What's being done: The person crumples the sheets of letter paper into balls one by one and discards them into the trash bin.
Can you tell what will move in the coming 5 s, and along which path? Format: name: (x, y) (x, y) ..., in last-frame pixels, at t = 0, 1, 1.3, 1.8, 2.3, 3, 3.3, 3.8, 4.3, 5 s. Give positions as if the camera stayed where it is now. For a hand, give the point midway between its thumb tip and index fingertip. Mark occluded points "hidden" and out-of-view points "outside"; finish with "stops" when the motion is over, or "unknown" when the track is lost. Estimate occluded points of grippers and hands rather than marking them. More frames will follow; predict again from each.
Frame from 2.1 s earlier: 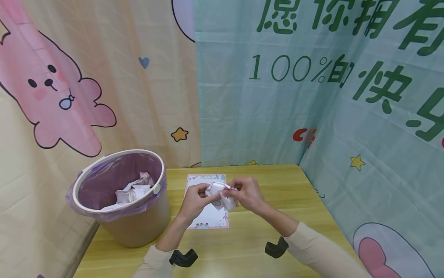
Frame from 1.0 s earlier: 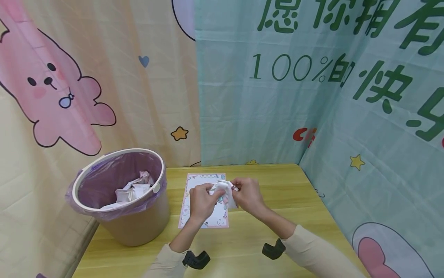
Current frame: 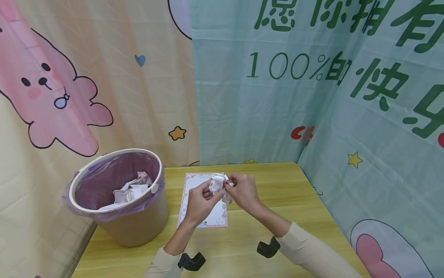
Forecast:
crumpled letter paper ball: (220, 186) (220, 198) stops
left hand: (219, 186) (214, 192) (216, 192) (213, 193) (215, 195) (214, 198) (216, 197) (216, 199) (214, 200) (215, 203)
right hand: (223, 183) (227, 197) (223, 195) (222, 196) (220, 197) (219, 198) (221, 197) (220, 198) (221, 201) (221, 197)

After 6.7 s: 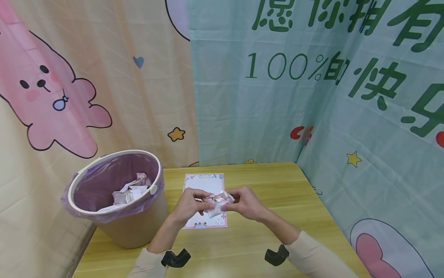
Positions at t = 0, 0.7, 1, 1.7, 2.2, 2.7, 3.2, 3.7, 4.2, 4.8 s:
crumpled letter paper ball: (219, 204) (217, 196) (221, 197) (221, 199) (220, 201) (219, 205) (217, 204) (213, 198) (204, 191) (163, 174)
left hand: (214, 204) (213, 199) (214, 200) (220, 203) (216, 205) (216, 209) (217, 204) (210, 198) (201, 192) (157, 175)
right hand: (218, 206) (216, 195) (220, 197) (219, 200) (219, 202) (220, 206) (218, 204) (215, 196) (206, 190) (203, 188)

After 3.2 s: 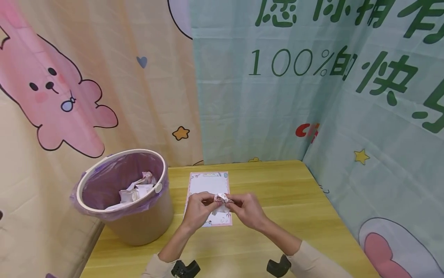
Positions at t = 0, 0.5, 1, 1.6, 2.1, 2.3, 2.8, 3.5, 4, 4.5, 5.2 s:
crumpled letter paper ball: (221, 202) (217, 197) (209, 189) (168, 173) (122, 172) (113, 174) (104, 178) (116, 195) stops
left hand: (220, 203) (214, 197) (204, 190) (161, 174) (111, 174) (102, 176) (93, 180) (100, 176) (103, 172) (116, 160) (150, 150)
right hand: (222, 203) (218, 195) (210, 189) (206, 187) (173, 180) (160, 177) (154, 176) (154, 176) (155, 176) (169, 167) (204, 158)

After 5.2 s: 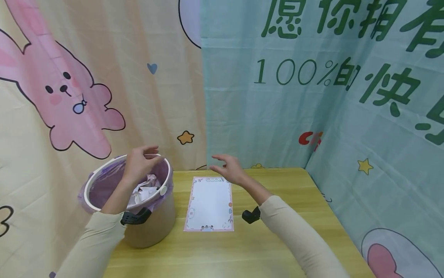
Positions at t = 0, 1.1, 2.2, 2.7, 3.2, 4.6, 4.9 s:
pink-bordered letter paper sheet: (210, 203) (210, 203) (211, 198) (211, 198) (209, 195) (216, 189) (218, 186)
left hand: (157, 153) (202, 176) (192, 220) (193, 222) (194, 221) (192, 214) (195, 214)
right hand: (209, 162) (228, 170) (226, 197) (225, 200) (225, 198) (232, 192) (235, 190)

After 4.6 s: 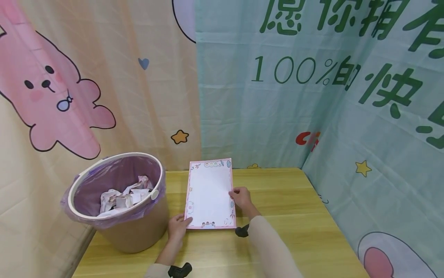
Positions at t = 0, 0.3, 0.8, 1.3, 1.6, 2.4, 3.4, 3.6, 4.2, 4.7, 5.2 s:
pink-bordered letter paper sheet: (210, 194) (213, 191) (217, 187) (220, 185) (220, 185) (218, 190) (219, 196) (217, 196) (211, 194) (208, 191) (213, 192)
left hand: (186, 218) (189, 217) (192, 214) (193, 214) (191, 215) (189, 211) (190, 197) (193, 195) (193, 189) (194, 191) (196, 193)
right hand: (228, 193) (230, 192) (235, 188) (240, 190) (241, 186) (243, 177) (236, 189) (234, 193) (229, 197) (228, 201) (230, 189)

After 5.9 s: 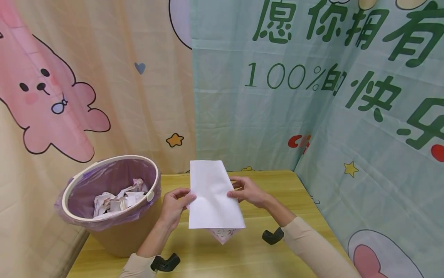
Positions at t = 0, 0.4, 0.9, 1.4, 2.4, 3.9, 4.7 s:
pink-bordered letter paper sheet: (213, 196) (214, 201) (215, 203) (216, 208) (215, 207) (213, 206) (210, 206)

